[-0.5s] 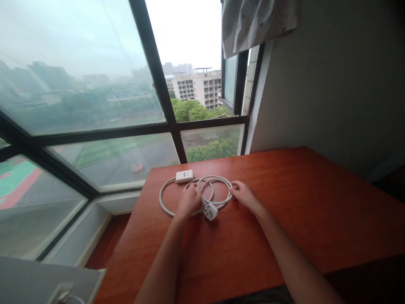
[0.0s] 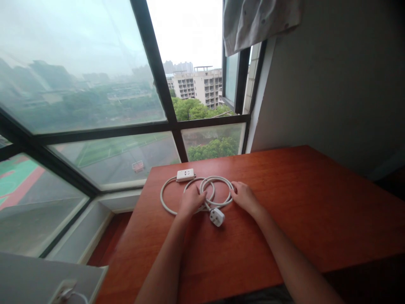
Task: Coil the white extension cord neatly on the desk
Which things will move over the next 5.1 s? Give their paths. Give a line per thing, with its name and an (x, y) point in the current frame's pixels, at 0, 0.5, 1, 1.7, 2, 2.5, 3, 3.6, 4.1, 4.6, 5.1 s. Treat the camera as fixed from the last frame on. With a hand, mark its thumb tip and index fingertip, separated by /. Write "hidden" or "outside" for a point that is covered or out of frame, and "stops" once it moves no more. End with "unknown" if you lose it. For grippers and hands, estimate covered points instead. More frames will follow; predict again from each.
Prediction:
left hand: (205, 192)/(200, 195) (205, 185)/(204, 182) (202, 185)/(202, 185) (201, 178)/(199, 182) (203, 179)/(203, 181) (208, 185)/(212, 188) (214, 189)/(218, 193) (204, 180)/(203, 185) (203, 183)/(203, 187) (210, 184)/(210, 185) (209, 185)/(209, 186)
right hand: (233, 190)/(231, 190) (230, 185)/(229, 179) (229, 185)/(229, 180) (232, 180)/(228, 181) (234, 176)/(229, 179) (237, 178)/(235, 185) (238, 175)/(230, 179) (240, 174)/(233, 174) (226, 183)/(223, 179) (232, 184)/(230, 186) (233, 186)/(234, 191)

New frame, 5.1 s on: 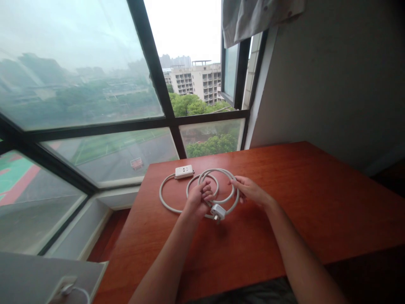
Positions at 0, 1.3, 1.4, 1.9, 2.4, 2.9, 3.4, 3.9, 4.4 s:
white extension cord: (208, 193) (204, 194) (204, 194) (205, 197) (206, 198) (207, 200) (206, 201) (206, 202) (211, 203)
left hand: (207, 182)/(208, 182) (199, 188)/(201, 189) (201, 186)/(202, 189) (201, 191)/(201, 193) (206, 192)/(205, 193) (206, 193)/(205, 192) (207, 194)/(208, 196) (211, 197)/(212, 198) (209, 197)/(212, 198)
right hand: (231, 182)/(233, 188) (226, 182)/(229, 196) (229, 181)/(226, 196) (226, 183)/(220, 181) (226, 182)/(223, 189) (225, 186)/(222, 194) (227, 180)/(222, 190) (210, 177)/(208, 172) (226, 177)/(223, 172)

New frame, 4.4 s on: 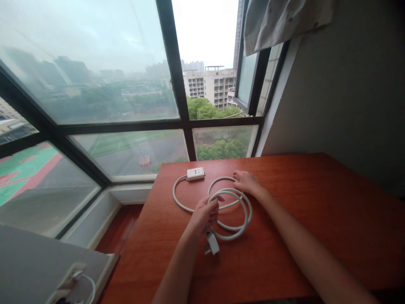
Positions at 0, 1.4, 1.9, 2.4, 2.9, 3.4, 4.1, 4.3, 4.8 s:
white extension cord: (220, 207) (228, 206) (235, 201) (238, 202) (243, 202) (250, 203) (238, 196) (236, 196) (242, 197)
left hand: (220, 201)/(222, 202) (219, 203)/(222, 204) (220, 203)/(223, 204) (221, 204)/(224, 204) (220, 204)/(224, 205) (220, 203)/(223, 203) (202, 196)/(202, 194) (201, 196)/(200, 193) (214, 193)/(216, 193)
right hand: (236, 182)/(233, 177) (232, 203)/(228, 203) (273, 190)/(268, 191) (230, 179)/(231, 171) (236, 188)/(236, 177) (270, 208)/(262, 195) (228, 200)/(232, 185) (227, 201)/(229, 199) (240, 199)/(241, 205)

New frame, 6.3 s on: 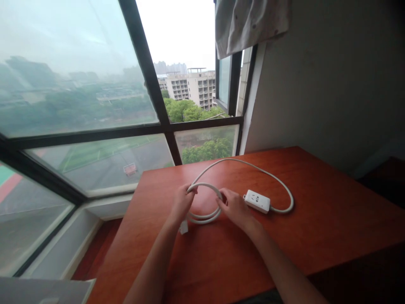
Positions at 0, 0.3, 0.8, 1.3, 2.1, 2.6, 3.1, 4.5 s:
white extension cord: (221, 193) (218, 198) (210, 184) (210, 185) (207, 186) (208, 188) (211, 187) (215, 181)
left hand: (197, 190)/(197, 194) (194, 191)/(197, 194) (178, 173)/(181, 176) (182, 177)/(183, 180) (176, 179)/(179, 180) (180, 184)/(182, 184) (190, 184)/(192, 187) (195, 182)/(192, 182)
right hand: (218, 198)/(218, 199) (218, 181)/(217, 170) (209, 172)/(210, 175) (202, 183)/(204, 180) (207, 182)/(205, 185) (199, 182)/(200, 170) (200, 176)/(200, 180) (209, 168)/(209, 171)

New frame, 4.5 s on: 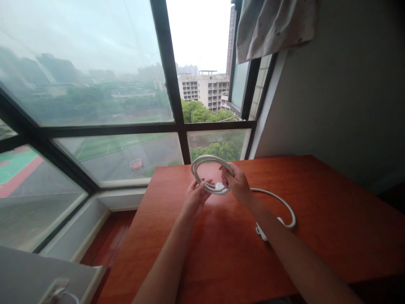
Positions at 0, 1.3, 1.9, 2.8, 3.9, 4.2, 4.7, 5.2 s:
white extension cord: (227, 182) (227, 187) (229, 188) (215, 178) (220, 174) (225, 172) (214, 171) (216, 186)
left hand: (206, 182)/(203, 181) (201, 183)/(195, 177) (204, 181)/(204, 184) (186, 174)/(185, 177) (210, 178)/(207, 170) (227, 182)/(226, 183) (216, 171)/(215, 175) (199, 168)/(202, 170)
right hand: (223, 168)/(222, 171) (222, 171)/(220, 176) (224, 168)/(222, 174) (224, 173)/(220, 173) (216, 162)/(216, 163) (227, 154)/(223, 161) (215, 162)/(211, 162) (222, 172)/(217, 171)

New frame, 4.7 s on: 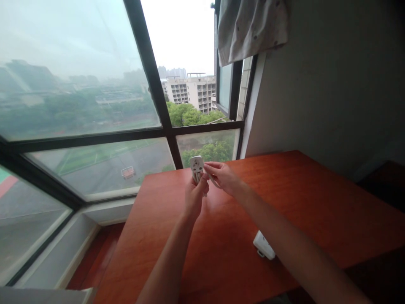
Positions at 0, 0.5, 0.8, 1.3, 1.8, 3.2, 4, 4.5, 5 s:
white extension cord: (204, 175) (208, 190) (203, 192) (192, 195) (202, 189) (204, 198) (214, 199) (216, 199) (218, 199)
left hand: (206, 175)/(206, 179) (189, 173)/(193, 175) (178, 173)/(181, 178) (166, 175)/(170, 181) (176, 178)/(178, 186) (180, 184)/(183, 188) (199, 189)/(196, 189) (201, 188)/(196, 193) (198, 187)/(196, 190)
right hand: (205, 166)/(201, 166) (213, 175)/(207, 174) (236, 208)/(228, 201) (258, 232)/(250, 237) (251, 181)/(249, 180) (198, 188)/(203, 182) (215, 192)/(213, 184) (214, 188)/(213, 188) (245, 184)/(242, 185)

